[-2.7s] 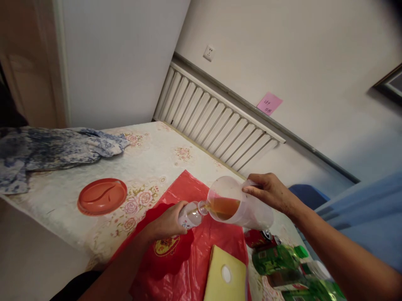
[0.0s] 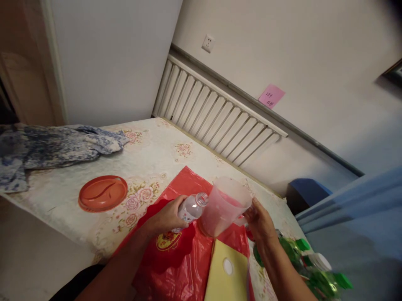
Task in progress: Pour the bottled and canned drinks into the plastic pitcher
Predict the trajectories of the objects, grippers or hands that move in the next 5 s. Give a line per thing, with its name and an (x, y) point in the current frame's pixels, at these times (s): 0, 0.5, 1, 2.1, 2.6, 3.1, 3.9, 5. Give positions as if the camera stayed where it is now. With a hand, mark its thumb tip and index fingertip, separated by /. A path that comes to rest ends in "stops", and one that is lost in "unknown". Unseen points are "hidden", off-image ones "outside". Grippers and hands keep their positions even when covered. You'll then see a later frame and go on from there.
clear bottle with pink-and-white label: (190, 209) (191, 209) (193, 210) (219, 260) outside outside outside outside
white bottle cap: (227, 266) (227, 266) (229, 265) (258, 298) outside outside outside outside
left hand: (186, 224)/(194, 203) (186, 224)/(194, 202) (188, 224)/(195, 203) (212, 277)/(210, 234) outside/(259, 298) outside outside outside

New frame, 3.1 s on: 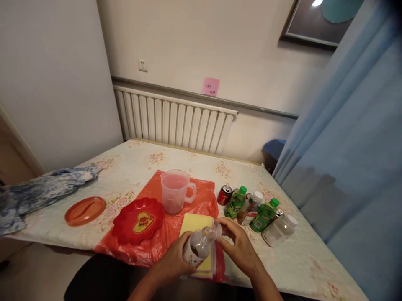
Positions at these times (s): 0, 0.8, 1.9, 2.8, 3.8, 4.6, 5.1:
clear bottle with pink-and-white label: (198, 247) (199, 252) (222, 240) (264, 228) stops
white bottle cap: (217, 230) (211, 237) (230, 226) (274, 218) (270, 216) stops
left hand: (195, 269)/(199, 240) (200, 272)/(201, 245) (223, 263)/(222, 231) (187, 232)/(186, 227) (186, 232)/(186, 227) (186, 232)/(187, 228) (184, 228)/(185, 226)
right hand: (218, 238)/(213, 223) (212, 243)/(203, 231) (220, 257)/(220, 234) (260, 228)/(271, 224) (253, 236)/(260, 234) (259, 245)/(265, 243) (240, 246)/(239, 240)

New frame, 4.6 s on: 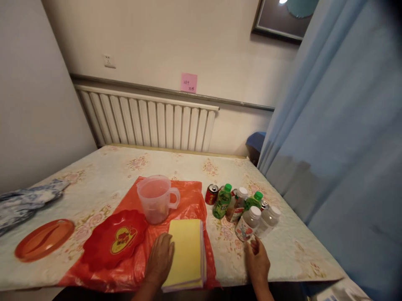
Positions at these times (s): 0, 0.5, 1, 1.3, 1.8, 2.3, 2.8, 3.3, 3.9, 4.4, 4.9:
clear bottle with pink-and-white label: (248, 224) (248, 224) (248, 224) (248, 224) (248, 224) (248, 224) (248, 223) (214, 232) (190, 199) (181, 180) (174, 178)
white bottle cap: (255, 212) (255, 212) (255, 212) (255, 212) (255, 212) (255, 212) (255, 212) (208, 222) (144, 232) (136, 250) (134, 251)
left hand: (172, 243)/(173, 238) (168, 240)/(171, 236) (175, 243)/(170, 218) (172, 251)/(171, 221) (174, 251)/(171, 221) (179, 248)/(179, 227) (185, 252)/(189, 241) (202, 234)/(200, 209) (154, 234)/(156, 222) (146, 254)/(152, 237) (147, 252)/(151, 238)
right hand: (248, 241)/(253, 237) (229, 247)/(228, 240) (208, 236)/(212, 214) (206, 244)/(208, 217) (207, 244)/(208, 217) (225, 240)/(230, 226) (241, 227)/(248, 226) (212, 240)/(216, 224) (197, 207)/(195, 193) (194, 179)/(188, 171) (187, 168)/(181, 165)

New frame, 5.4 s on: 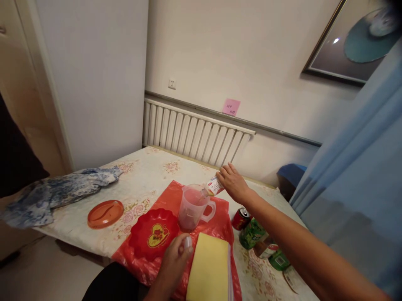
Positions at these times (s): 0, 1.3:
clear bottle with pink-and-white label: (214, 186) (218, 218)
white bottle cap: (188, 242) (195, 211)
left hand: (191, 245)/(192, 238) (196, 216)/(195, 207)
right hand: (221, 179)/(218, 175) (224, 229)/(220, 216)

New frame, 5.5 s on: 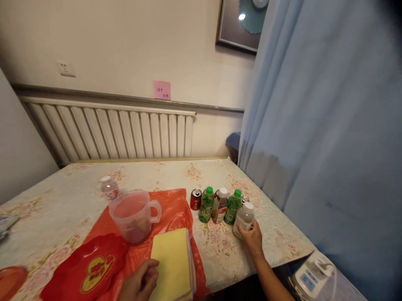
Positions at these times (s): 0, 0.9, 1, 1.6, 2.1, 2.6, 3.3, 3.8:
clear bottle with white label: (244, 221) (169, 232) (167, 224) (165, 190) (161, 185) (156, 186) (162, 206) (160, 236)
white bottle cap: (249, 207) (123, 252) (107, 252) (111, 286) (110, 287) (102, 286) (102, 253) (112, 252)
left hand: (162, 269)/(161, 265) (133, 250)/(137, 240) (119, 250)/(122, 242) (120, 280)/(123, 281) (119, 281)/(125, 280) (113, 280)/(119, 276) (107, 256)/(114, 241) (117, 256)/(126, 240)
right hand: (238, 224)/(246, 218) (174, 240)/(163, 225) (172, 231)/(161, 217) (165, 187)/(156, 184) (149, 184)/(143, 183) (140, 188)/(137, 187) (159, 215)/(151, 207) (162, 246)/(151, 237)

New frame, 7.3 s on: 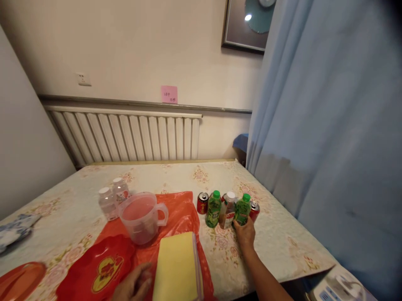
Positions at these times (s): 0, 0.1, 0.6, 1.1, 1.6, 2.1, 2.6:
green tea bottle: (242, 211) (243, 210) (242, 224) (226, 236) (184, 254) (174, 200) (167, 192)
green bottle cap: (246, 197) (247, 197) (248, 208) (227, 218) (154, 253) (109, 293) outside
right hand: (235, 218)/(240, 217) (235, 218)/(240, 218) (237, 234)/(242, 230) (221, 247)/(226, 238) (193, 263)/(186, 246) (188, 202)/(179, 191) (180, 183)/(170, 180)

